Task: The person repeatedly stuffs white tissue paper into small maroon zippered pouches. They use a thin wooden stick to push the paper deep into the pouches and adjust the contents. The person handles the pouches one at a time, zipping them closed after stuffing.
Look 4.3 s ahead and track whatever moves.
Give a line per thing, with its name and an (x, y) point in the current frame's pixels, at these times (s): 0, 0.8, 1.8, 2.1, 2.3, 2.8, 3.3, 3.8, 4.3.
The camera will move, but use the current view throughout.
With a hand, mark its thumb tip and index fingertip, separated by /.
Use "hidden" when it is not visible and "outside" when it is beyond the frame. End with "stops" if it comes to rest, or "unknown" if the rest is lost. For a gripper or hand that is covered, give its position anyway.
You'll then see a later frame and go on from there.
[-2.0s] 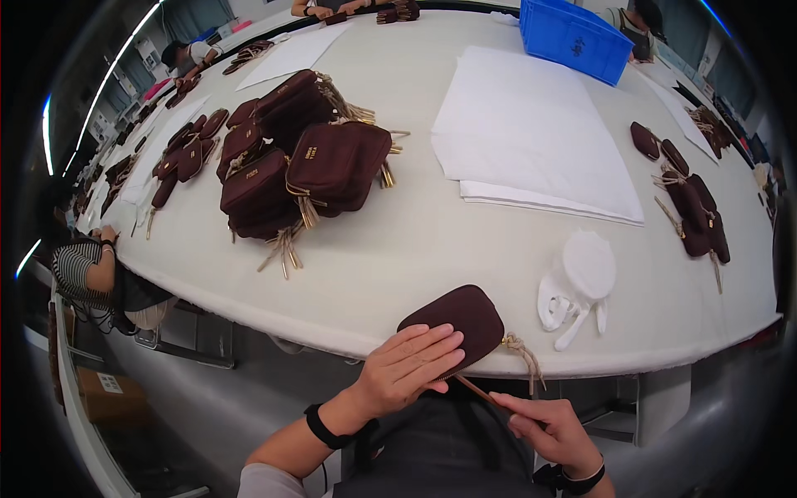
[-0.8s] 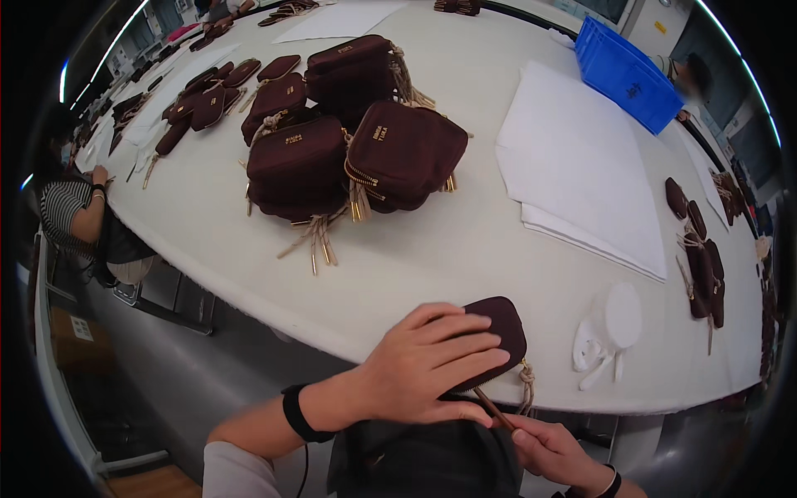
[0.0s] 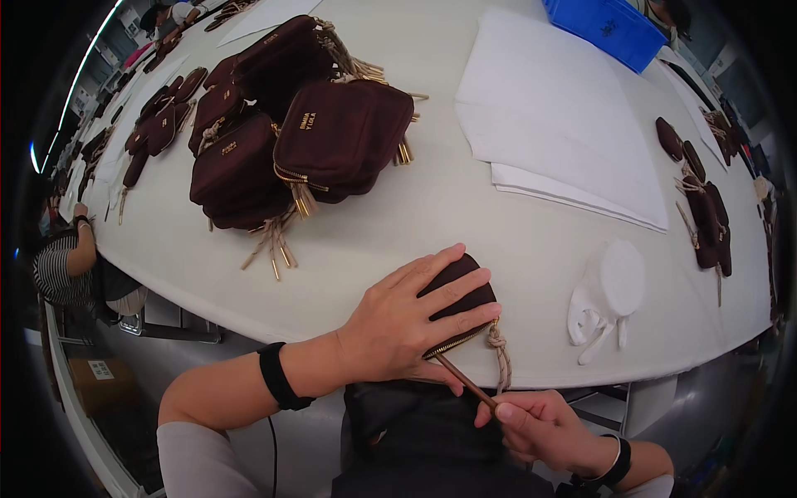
maroon zippered pouch: (451, 303) (440, 298) (440, 326) (447, 337) (443, 369) (427, 334) (443, 345) stops
thin wooden stick: (463, 380) (462, 359) (502, 375) (515, 374) (520, 371) (516, 365) (510, 363) (511, 377) (505, 379)
left hand: (458, 388)/(497, 311) (453, 390)/(491, 283) (420, 377)/(420, 321) (411, 366)/(427, 334) (448, 383)/(449, 335) (432, 316)/(430, 261) (457, 347)/(455, 276) (447, 331)/(459, 277) (454, 332)/(458, 278)
right hand: (501, 405)/(478, 423) (494, 389)/(472, 402) (535, 401)/(538, 388) (543, 400)/(538, 388) (549, 400)/(537, 390) (563, 400)/(563, 392) (558, 400)/(560, 392) (563, 411)/(561, 405) (552, 410)/(547, 406)

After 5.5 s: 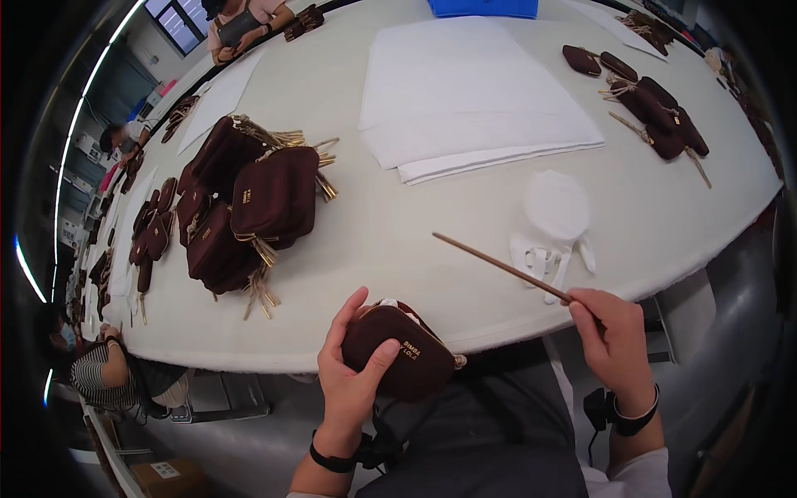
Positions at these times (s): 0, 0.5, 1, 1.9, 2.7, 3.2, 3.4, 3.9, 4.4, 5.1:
maroon zippered pouch: (398, 352) (388, 383) (388, 390) (406, 413) (421, 422) (435, 419) (435, 413) (397, 329) (413, 293) (418, 296)
thin wooden stick: (511, 270) (462, 229) stops
left hand: (400, 345)/(361, 293) (371, 392)/(338, 307) (418, 424)/(401, 369) (429, 421)/(430, 390) (433, 424)/(446, 392) (429, 408)/(443, 380) (425, 401)/(439, 372) (393, 346)/(398, 314) (387, 339)/(391, 302) (415, 344)/(363, 259)
right hand: (570, 311)/(569, 292) (437, 398)/(435, 400) (440, 399)/(450, 394) (453, 418)/(476, 426) (456, 419)/(491, 422) (459, 447)/(481, 438) (452, 445)/(470, 435) (485, 344)/(472, 322) (431, 349)/(408, 265) (530, 243)/(532, 182)

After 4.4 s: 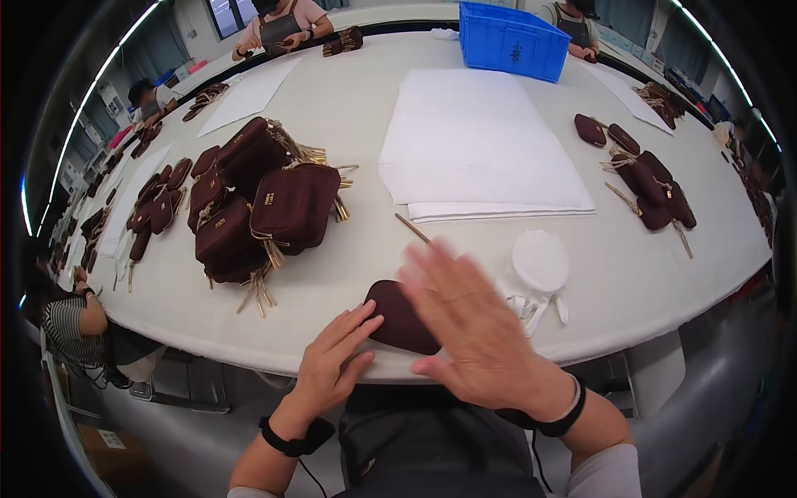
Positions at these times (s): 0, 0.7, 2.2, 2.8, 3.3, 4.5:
maroon zippered pouch: (406, 316) (410, 320) (426, 351) (438, 373) (412, 417) (449, 381)
left hand: (374, 354)/(385, 320) (398, 362)/(367, 278) (406, 362)/(380, 297) (380, 344)/(404, 335) (421, 388)/(453, 392) (408, 352)/(434, 341)
right hand: (417, 365)/(412, 289) (515, 290)/(527, 237) (454, 376)/(469, 325) (456, 407)/(477, 361) (435, 424)/(435, 373) (490, 374)/(486, 342)

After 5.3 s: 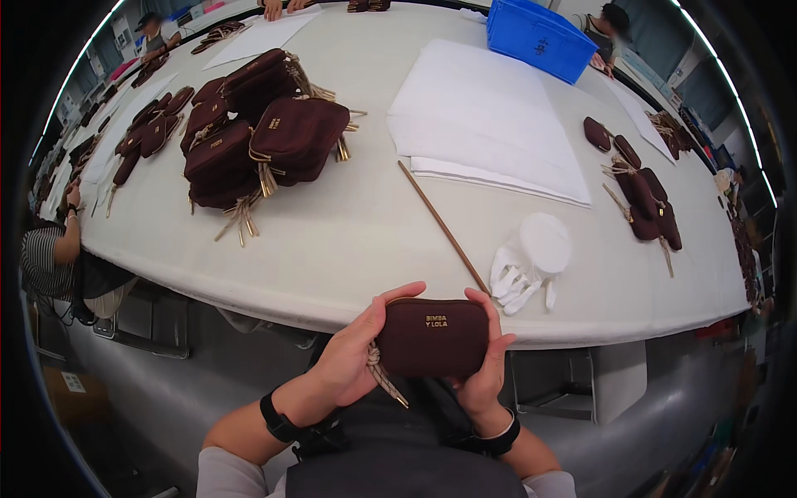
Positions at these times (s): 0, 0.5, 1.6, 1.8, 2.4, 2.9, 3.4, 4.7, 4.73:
maroon zippered pouch: (432, 339) (431, 345) (466, 343) (588, 257) (652, 172) stops
maroon zippered pouch: (645, 227) (645, 227) (645, 227) (645, 227) (645, 227) (645, 227) (645, 227) (614, 295) (614, 295)
maroon zippered pouch: (299, 132) (299, 132) (299, 132) (299, 132) (299, 132) (262, 115) (269, 101) hidden hidden
left hand: (376, 295)/(421, 288) (391, 305)/(426, 296) (381, 302)/(373, 239) (353, 276)/(346, 223) (369, 298)/(375, 271) (293, 191)/(286, 140) (255, 128)/(257, 110) (360, 295)/(364, 247) (360, 295)/(365, 247)
right hand: (521, 333)/(469, 291) (494, 350)/(489, 296) (511, 348)/(521, 297) (642, 272)/(646, 250) (578, 294)/(584, 278) (481, 336)/(485, 301) (480, 316)/(492, 277) (583, 331)/(618, 273) (581, 330)/(614, 271)

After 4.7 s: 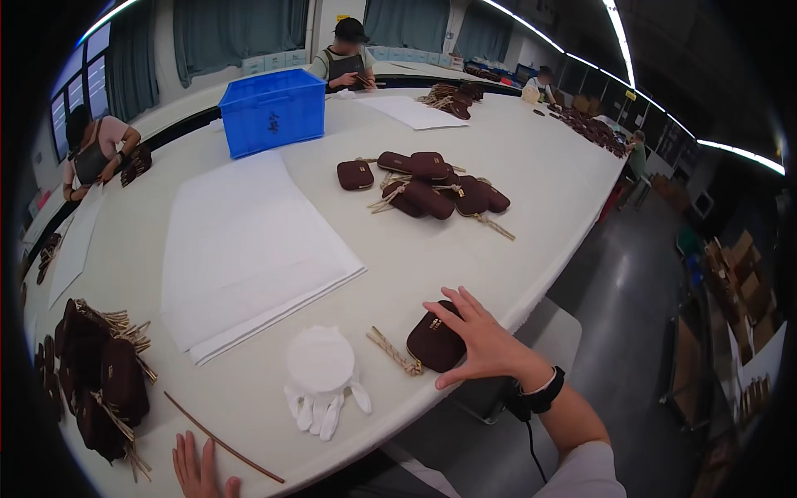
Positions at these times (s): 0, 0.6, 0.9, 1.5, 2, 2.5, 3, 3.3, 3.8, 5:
thin wooden stick: (220, 442) (220, 442) (220, 442) (220, 442) (220, 442) (220, 442) (251, 374) (341, 308) (362, 306) (362, 306)
round tool wrapped in white glove: (321, 367) (321, 367) (321, 367) (321, 367) (321, 367) (321, 367) (332, 358) (381, 296) (383, 280) (383, 280)
maroon zippered pouch: (440, 337) (449, 353) (439, 357) (439, 339) (405, 227) stops
maroon zippered pouch: (122, 377) (122, 377) (122, 377) (122, 377) (122, 377) (130, 358) (114, 414) (182, 447) (239, 468) (244, 486)
right hand: (435, 384)/(430, 308) (519, 343)/(448, 301) (513, 348)/(440, 306) (504, 321)/(442, 293) (442, 331)/(426, 315) (318, 482)/(287, 472) (327, 412)/(310, 378) (381, 345)/(373, 312) (282, 476)/(261, 452) (289, 482)/(276, 482)

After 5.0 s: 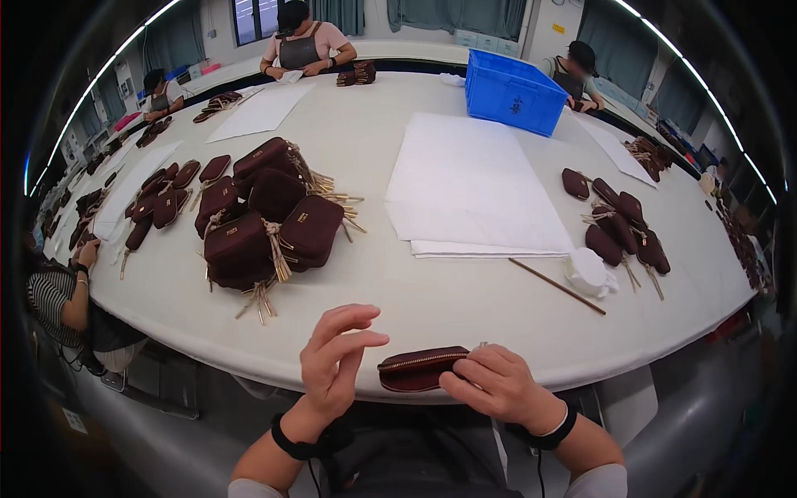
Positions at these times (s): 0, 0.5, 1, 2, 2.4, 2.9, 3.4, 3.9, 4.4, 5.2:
maroon zippered pouch: (426, 369) (429, 364) (423, 347) (431, 329) (432, 328) (433, 331) stops
left hand: (377, 352)/(395, 345) (397, 392)/(412, 384) (411, 381)/(413, 368) (430, 362)/(424, 337) (430, 361)/(423, 338) (429, 363)/(421, 339) (429, 364)/(421, 340) (428, 363)/(421, 340) (428, 364)/(421, 340) (426, 366)/(417, 348)
right hand: (454, 384)/(451, 378) (451, 384)/(444, 369) (433, 374)/(432, 365) (473, 200)/(469, 203) (473, 209)/(463, 200) (473, 212)/(461, 201) (472, 206)/(466, 204) (474, 206)/(465, 202) (482, 201)/(473, 199) (484, 206)/(478, 203)

